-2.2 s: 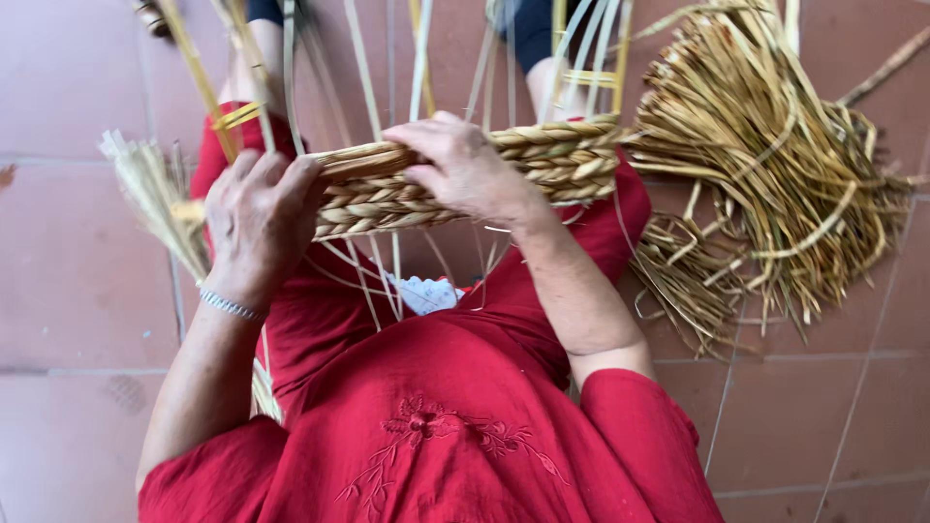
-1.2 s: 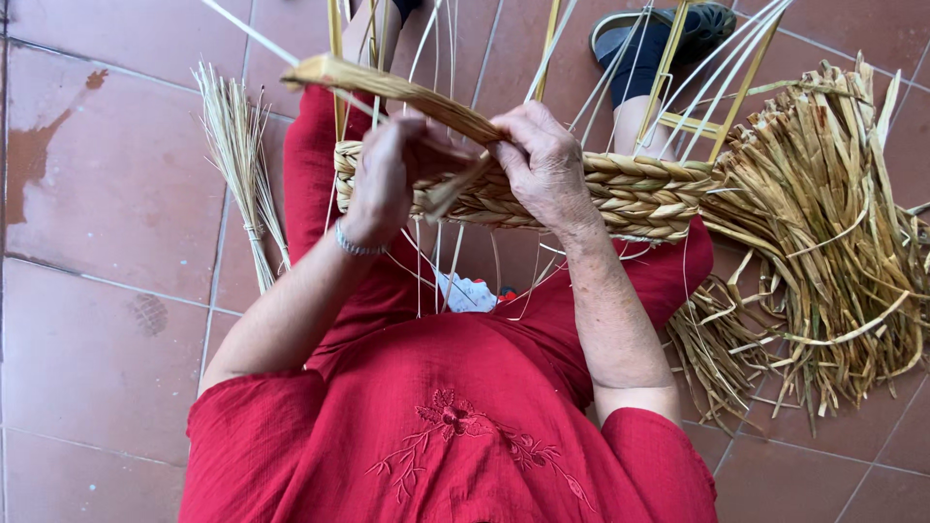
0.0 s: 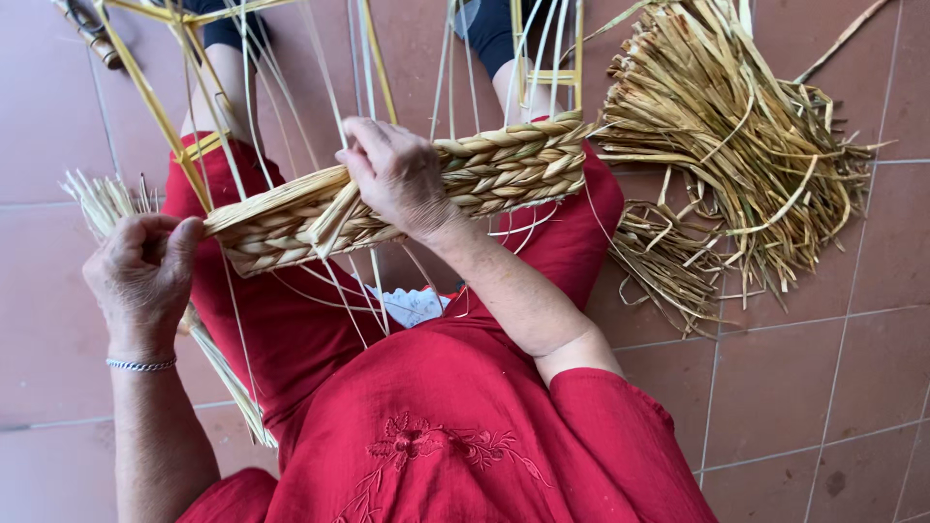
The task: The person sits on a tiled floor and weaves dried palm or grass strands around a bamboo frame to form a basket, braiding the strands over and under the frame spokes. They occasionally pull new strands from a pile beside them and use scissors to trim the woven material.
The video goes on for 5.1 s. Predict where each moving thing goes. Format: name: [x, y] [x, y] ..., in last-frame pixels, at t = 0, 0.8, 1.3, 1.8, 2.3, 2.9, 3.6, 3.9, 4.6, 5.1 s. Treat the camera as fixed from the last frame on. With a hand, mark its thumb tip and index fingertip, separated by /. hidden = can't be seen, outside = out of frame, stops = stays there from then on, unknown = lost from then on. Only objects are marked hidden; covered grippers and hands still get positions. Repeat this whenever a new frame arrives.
woven basket on yellow frame: [407, 192] [409, 170] [418, 165] [424, 168] [434, 150] [426, 133] [425, 193] [418, 182] [366, 177] [409, 196]
black metal scissors: hidden hidden hidden hidden hidden hidden outside outside [13, 146] [464, 181]
long dried weaving strand: [240, 212] [159, 209] [183, 228] [302, 233] [321, 206] [287, 268] [350, 272] [327, 267] [261, 271] [261, 271]
left hand: [197, 230]/[183, 233] [315, 177]/[301, 168] [332, 132]/[319, 124] [316, 171]/[289, 144] [304, 154]/[283, 142] [186, 208]/[188, 208] [148, 21]/outside outside outside [439, 323]/[452, 275]
right hand: [343, 152]/[352, 133] [354, 166]/[333, 143] [361, 138]/[348, 125] [342, 152]/[337, 148] [334, 124]/[333, 116] [355, 114]/[359, 105] [388, 217]/[385, 198] [372, 206]/[368, 184] [261, 214]/[239, 168] [458, 234]/[471, 192]

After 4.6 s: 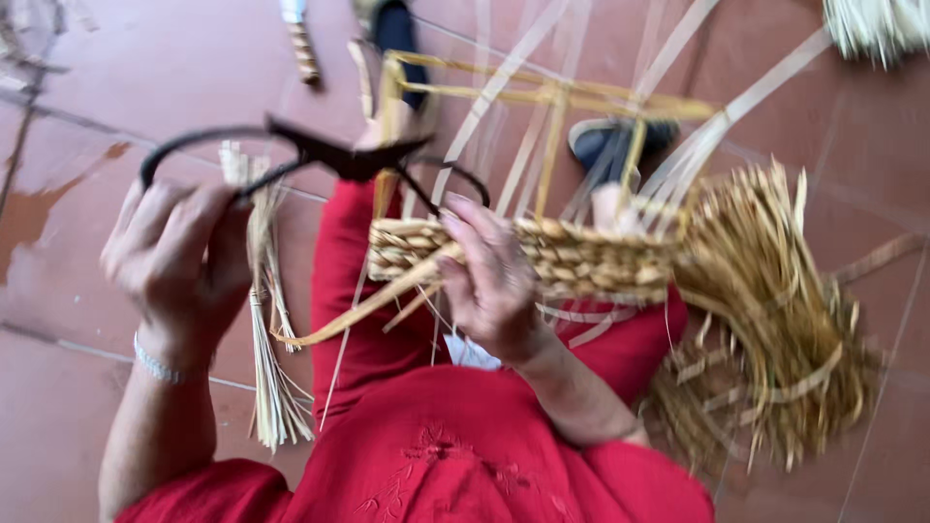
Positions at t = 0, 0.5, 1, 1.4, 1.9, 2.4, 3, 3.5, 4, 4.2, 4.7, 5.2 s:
woven basket on yellow frame: [523, 254] [521, 274] [521, 274] [483, 262] [496, 269] [499, 265] [525, 267] [521, 260] [518, 258] [515, 259] [510, 248] [514, 245]
black metal scissors: [320, 153] [579, 281] [648, 350] [678, 364] [644, 312] [640, 303] [706, 319] [601, 285] [579, 266] [580, 266] [572, 252] [577, 259]
left hand: [233, 191]/[232, 194] [513, 389]/[545, 351] [597, 393]/[622, 386] [646, 267]/[634, 254] [646, 282]/[648, 282] [665, 283]/[662, 278] [531, 370]/[548, 343] [510, 263]/[511, 249] [522, 250]/[522, 242] [522, 251]/[523, 243] [543, 244]/[534, 229] [505, 291]/[517, 268]
right hand: [448, 255]/[460, 221] [554, 320]/[571, 289] [634, 386]/[632, 340] [637, 380]/[702, 352] [616, 327]/[654, 295] [614, 321]/[648, 286] [672, 330]/[708, 305] [581, 310]/[612, 267] [570, 295]/[578, 252] [569, 292]/[578, 250] [570, 281]/[577, 239] [564, 287]/[580, 239]

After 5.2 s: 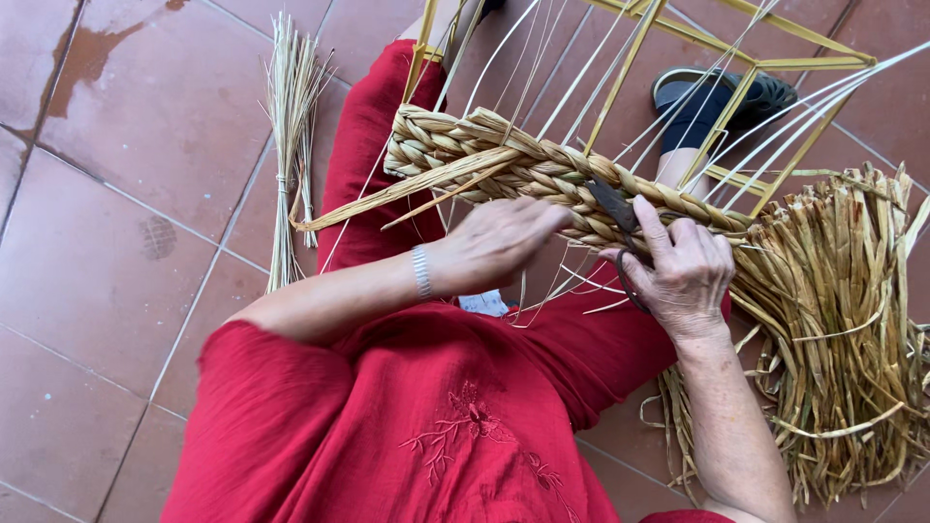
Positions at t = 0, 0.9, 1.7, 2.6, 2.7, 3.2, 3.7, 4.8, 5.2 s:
woven basket on yellow frame: [559, 186] [566, 183] [565, 189] [567, 199] [566, 200] [560, 209] [543, 220] [505, 201] [487, 192]
black metal scissors: [628, 221] [497, 185] [528, 200] [551, 241] [548, 239] [581, 271] [681, 421] [610, 430] [610, 430]
long dried weaving strand: [385, 195] [324, 213] [399, 210] [368, 145] [359, 148] [351, 177] [395, 174] stops
left hand: [537, 236]/[556, 213] [446, 184]/[444, 148] [370, 139]/[371, 121] [491, 218]/[494, 202] [495, 218]/[496, 208] [442, 172]/[449, 155] [394, 130]/[401, 123] [378, 162]/[391, 158] [367, 163]/[372, 155]
right hand: [604, 250]/[639, 198] [510, 223]/[511, 165] [522, 234]/[546, 173] [551, 273]/[558, 225] [546, 271]/[555, 224] [559, 292]/[597, 247] [688, 400]/[688, 401] [635, 409]/[648, 406] [693, 314]/[697, 293]

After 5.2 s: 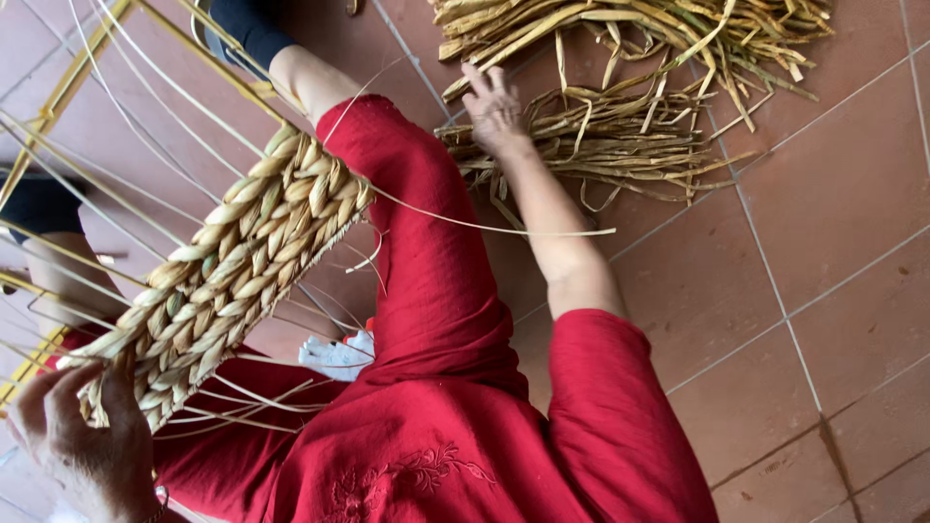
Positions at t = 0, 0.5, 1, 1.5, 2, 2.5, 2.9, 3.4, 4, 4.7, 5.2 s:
woven basket on yellow frame: [225, 269] [228, 264] [194, 256] stops
black metal scissors: [543, 239] [543, 239] [543, 239] [543, 239] [543, 239] [544, 226] [539, 222] [654, 159] [226, 306] [232, 313] [402, 150]
thick dried strand: hidden [572, 54] [257, 208] [154, 235] [298, 342] [363, 373] [377, 349] [360, 328] [297, 336] [294, 327] [289, 353]
left hand: [115, 399]/[103, 396] [140, 372]/[133, 371] [255, 249]/[215, 209] [61, 247]/[67, 235] [92, 301]/[102, 285] [296, 284]/[296, 269] [329, 244]/[335, 237] [283, 237]/[292, 233] [200, 280]/[199, 264] [219, 285]/[232, 281] [153, 334]/[176, 330]
right hand: [465, 86]/[447, 67] [505, 48]/[521, 37] [315, 223]/[315, 180] [235, 263]/[227, 242] [535, 297]/[539, 301] [547, 231]/[554, 202] [545, 224]/[550, 190] [666, 160]/[645, 127] [243, 374]/[195, 264] [245, 365]/[213, 277] [395, 197]/[365, 133]

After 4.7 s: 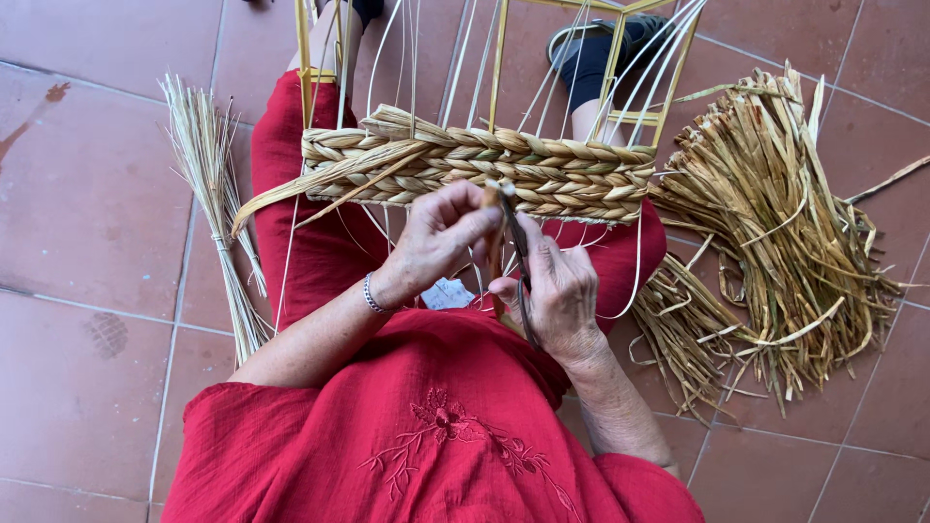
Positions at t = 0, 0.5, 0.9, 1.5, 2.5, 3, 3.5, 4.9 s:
black metal scissors: [519, 247] [683, 267] [668, 320] hidden hidden hidden hidden hidden
long dried weaving strand: [305, 185] [305, 185] [305, 185] [305, 185] [305, 185] [305, 185] [255, 192] [245, 216]
thick dried strand: [496, 283] [510, 301] hidden hidden [172, 127] [195, 148] [215, 137] [232, 87]
left hand: [490, 215]/[492, 219] [445, 203]/[448, 212] unknown
right hand: [489, 282]/[524, 216] [697, 294]/[663, 237] [674, 291]/[670, 297] [768, 248]/[773, 239] [437, 150]/[433, 140] [436, 125]/[439, 121] [413, 106]/[400, 90] [415, 124]/[412, 104]

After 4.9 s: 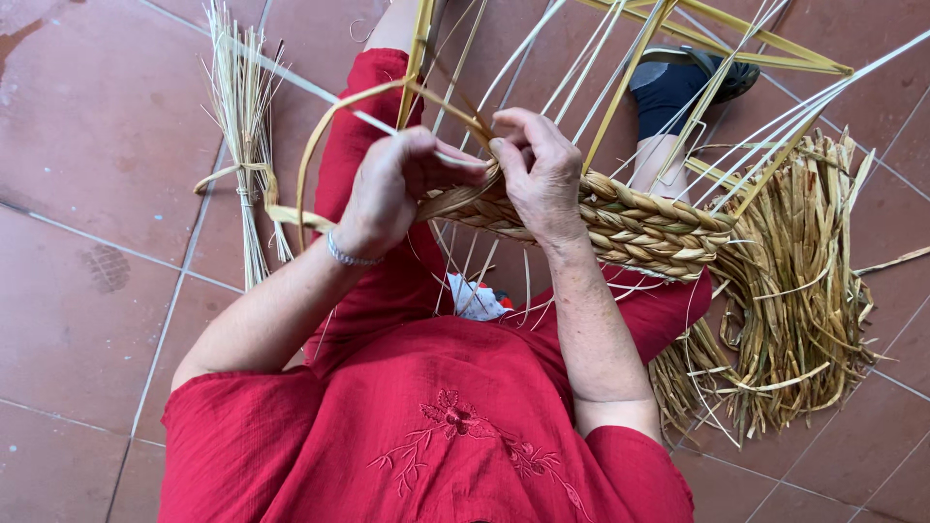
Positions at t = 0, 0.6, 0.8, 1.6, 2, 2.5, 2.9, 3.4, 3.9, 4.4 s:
woven basket on yellow frame: [559, 206] [561, 207] [558, 207] [566, 229] stops
long dried weaving strand: [327, 225] [406, 225] [393, 229] [407, 242] stops
thick dried strand: [349, 99] [306, 145] [259, 186] [339, 125] stops
thin dried strand: hidden hidden hidden hidden [694, 266] [790, 283] outside [853, 335] [616, 186] [311, 198]
left hand: [423, 142]/[451, 157] [427, 154]/[414, 143] [403, 141]/[372, 130] [224, 124]/[215, 113] [223, 113]/[221, 101] [272, 101]/[286, 89] [538, 223]/[567, 211] [685, 259]/[710, 249] [540, 125]/[554, 113] [149, 53]/[159, 59]
right hand: [500, 145]/[502, 125] [486, 136]/[495, 145] [494, 135]/[502, 142] [823, 253]/[819, 249] [677, 272]/[682, 242] [776, 268]/[784, 270] outside outside [680, 255]/[715, 250] [496, 261]/[496, 247]

